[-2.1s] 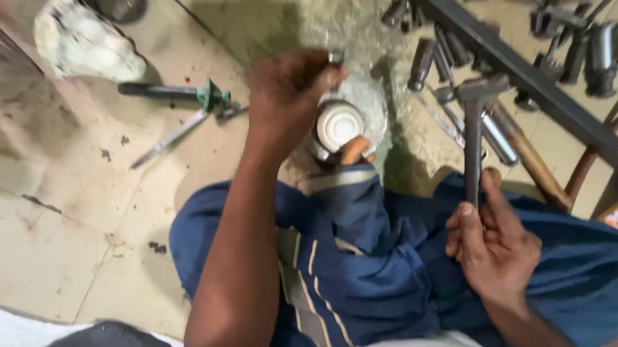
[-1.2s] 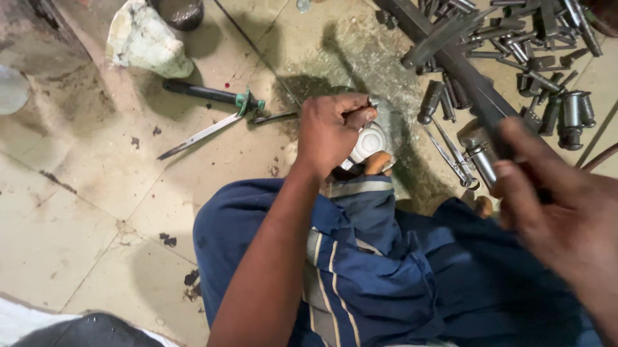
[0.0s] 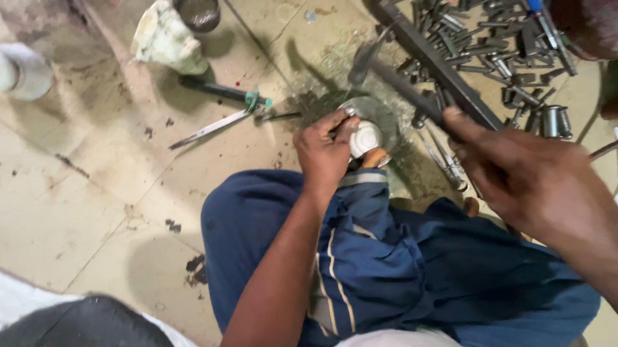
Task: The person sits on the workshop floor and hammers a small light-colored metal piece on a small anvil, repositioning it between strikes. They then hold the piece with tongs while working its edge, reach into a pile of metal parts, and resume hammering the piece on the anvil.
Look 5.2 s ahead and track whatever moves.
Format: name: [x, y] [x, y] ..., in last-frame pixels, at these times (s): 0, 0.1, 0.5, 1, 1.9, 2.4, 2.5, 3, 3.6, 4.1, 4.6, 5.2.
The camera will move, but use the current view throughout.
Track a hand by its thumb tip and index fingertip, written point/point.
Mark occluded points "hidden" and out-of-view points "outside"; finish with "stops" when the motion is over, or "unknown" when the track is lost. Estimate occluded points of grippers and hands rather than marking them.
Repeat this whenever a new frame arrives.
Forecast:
small steel hammer: [425, 104] [410, 112] [402, 126] [450, 190] [414, 139] [422, 132] [423, 129] [481, 134] [497, 105] [446, 117] [462, 104] [486, 78]
short steel punch: [349, 115] [348, 115] [341, 123] [358, 119] [353, 129] [351, 135] [350, 136] [364, 108] [375, 117] [371, 118] [378, 116] [381, 118]
ridged silver dome on dark base: [364, 139] [364, 139] [364, 139] [370, 141] [375, 142] [380, 148] stops
left hand: [352, 118]/[346, 109] [352, 120]/[346, 113] [346, 129]/[342, 127] [364, 124]/[360, 111] [371, 154]/[362, 142] [372, 140]/[361, 133] [358, 140]/[349, 134] [370, 119]/[372, 103] [374, 126]/[380, 120] [371, 126]/[376, 116] [377, 122]/[378, 113] [379, 124]/[375, 116]
right hand: [464, 162]/[447, 116] [458, 175]/[438, 134] [456, 183]/[437, 138] [440, 206]/[436, 203] [406, 150]/[401, 152] [413, 149]/[411, 150] [418, 145]/[413, 142] [486, 167]/[479, 163] [512, 157]/[524, 113] [477, 162]/[469, 126] [486, 149]/[479, 111] [511, 120]/[508, 83]

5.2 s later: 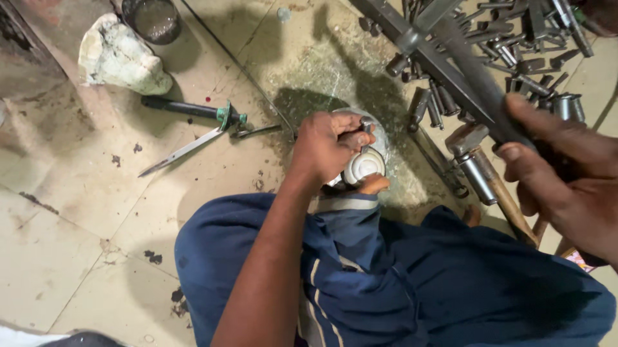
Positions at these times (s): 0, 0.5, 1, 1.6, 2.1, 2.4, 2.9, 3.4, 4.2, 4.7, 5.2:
small steel hammer: [483, 92] [469, 119] [465, 142] [431, 142] [438, 141] [426, 161] [417, 170] [400, 189] [407, 221] [429, 213] [409, 148]
short steel punch: [366, 130] [371, 128] [386, 130] [354, 132] [348, 140] [346, 145] [345, 153] [343, 163] [347, 176] [354, 180] [327, 177]
left hand: [363, 137]/[360, 127] [370, 140]/[370, 132] [379, 137]/[379, 124] [355, 142]/[358, 134] [351, 148]/[354, 141] [348, 153]/[348, 142] [349, 160]/[345, 148] [350, 171]/[344, 158] [350, 177]/[345, 169] [353, 184]/[348, 174] [341, 180]/[328, 176]
right hand: [513, 144]/[510, 97] [504, 169]/[502, 137] [491, 183]/[492, 151] [471, 184]/[459, 132] [467, 204]/[455, 158] [466, 224]/[451, 183] [478, 241]/[456, 197] [476, 263]/[445, 219] [467, 278]/[442, 252] [475, 261]/[457, 243] [405, 167]/[404, 161]

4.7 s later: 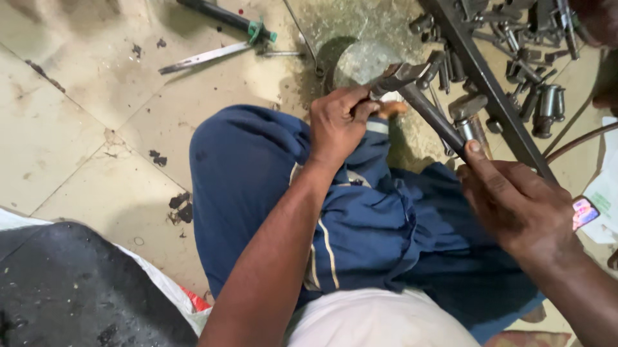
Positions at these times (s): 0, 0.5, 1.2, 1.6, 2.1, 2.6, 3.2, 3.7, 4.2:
small steel hammer: [439, 125] [429, 74] [471, 82] [477, 46] [448, 39] [446, 52] [430, 86] [423, 107] [428, 196]
short steel punch: [374, 97] [352, 88] [370, 46] [370, 42] [365, 48] [363, 57] [363, 67] [364, 76] [296, 74]
ridged silver dome on dark base: [388, 98] [382, 92] [376, 80] stops
left hand: [372, 102]/[370, 90] [364, 92]/[353, 87] [371, 55]/[367, 38] [373, 53]/[371, 36] [368, 56]/[365, 40] [366, 66]/[361, 51] [361, 76]/[360, 62] [360, 82]/[358, 71] [299, 82]/[291, 80]
right hand: [470, 174]/[462, 146] [422, 90]/[421, 87] [465, 113]/[466, 110] [486, 102]/[505, 54] [458, 118]/[451, 68] [457, 123]/[455, 77] [455, 143]/[448, 106] [452, 152]/[441, 119] [438, 191]/[434, 173]

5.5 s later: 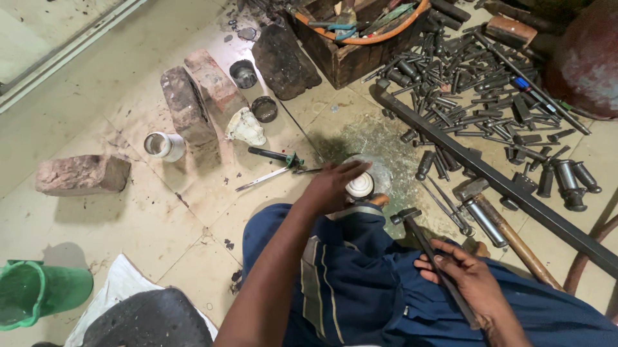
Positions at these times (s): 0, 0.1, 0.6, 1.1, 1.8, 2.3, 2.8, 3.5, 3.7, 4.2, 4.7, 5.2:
tong-like steel dividers: [449, 208] [449, 208] [449, 208] [449, 208] [462, 206] [417, 195] [402, 204] [387, 185] [391, 186] [394, 188] [394, 188] [390, 184]
left hand: [351, 205]/[368, 165] [357, 201]/[377, 168] [355, 204]/[347, 177] [372, 190]/[353, 163] [379, 199]/[366, 172] [365, 199]/[356, 173] [363, 198]/[357, 173] [370, 197]/[359, 170] [369, 196]/[357, 169] [368, 196]/[369, 176] [370, 197]/[368, 174] [371, 197]/[343, 148]
right hand: [439, 256]/[430, 245] [439, 257]/[430, 244] [434, 256]/[426, 244] [457, 247]/[465, 232] [467, 227]/[479, 213] [442, 211]/[453, 195] [419, 216]/[430, 201] [394, 184]/[411, 179] [404, 182]/[415, 178] [411, 178]/[421, 169] [411, 175]/[425, 157] [394, 185]/[410, 167]

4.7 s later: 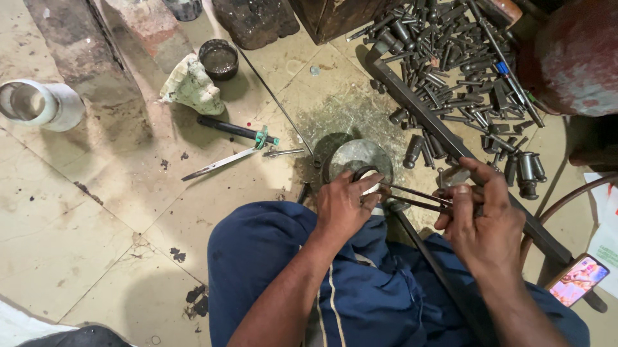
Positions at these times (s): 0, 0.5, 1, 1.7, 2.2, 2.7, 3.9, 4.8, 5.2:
tong-like steel dividers: [435, 201] [428, 195] [427, 194] [421, 199] [421, 202] [434, 192] [443, 189] [420, 194] [417, 188]
left hand: [378, 197]/[380, 171] [381, 198]/[361, 139] [381, 199]/[360, 141] [372, 198]/[358, 141] [377, 197]/[358, 140] [380, 198]/[357, 141] [380, 190]/[366, 157] [376, 184]/[367, 153] [380, 182]/[369, 152]
right hand: [456, 187]/[467, 163] [427, 194]/[447, 173] [439, 188]/[441, 178] [418, 197]/[429, 182] [415, 208]/[420, 189] [441, 188]/[444, 187] [456, 186]/[463, 181] [421, 203]/[425, 190] [415, 195]/[412, 176]

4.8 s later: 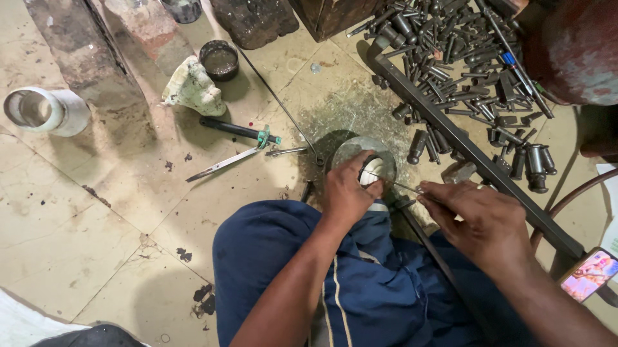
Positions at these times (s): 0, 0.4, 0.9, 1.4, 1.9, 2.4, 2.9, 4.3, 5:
tong-like steel dividers: [423, 192] [421, 186] [432, 185] [432, 191] [427, 192] [441, 174] [420, 188] [435, 198] [431, 198]
right hand: [425, 200]/[429, 188] [418, 192]/[415, 173] [437, 190]/[447, 171] [441, 198]/[450, 179] [424, 199]/[429, 177] [448, 168]/[452, 164] [421, 192]/[419, 172] [446, 209]/[451, 190] [441, 206]/[450, 187]

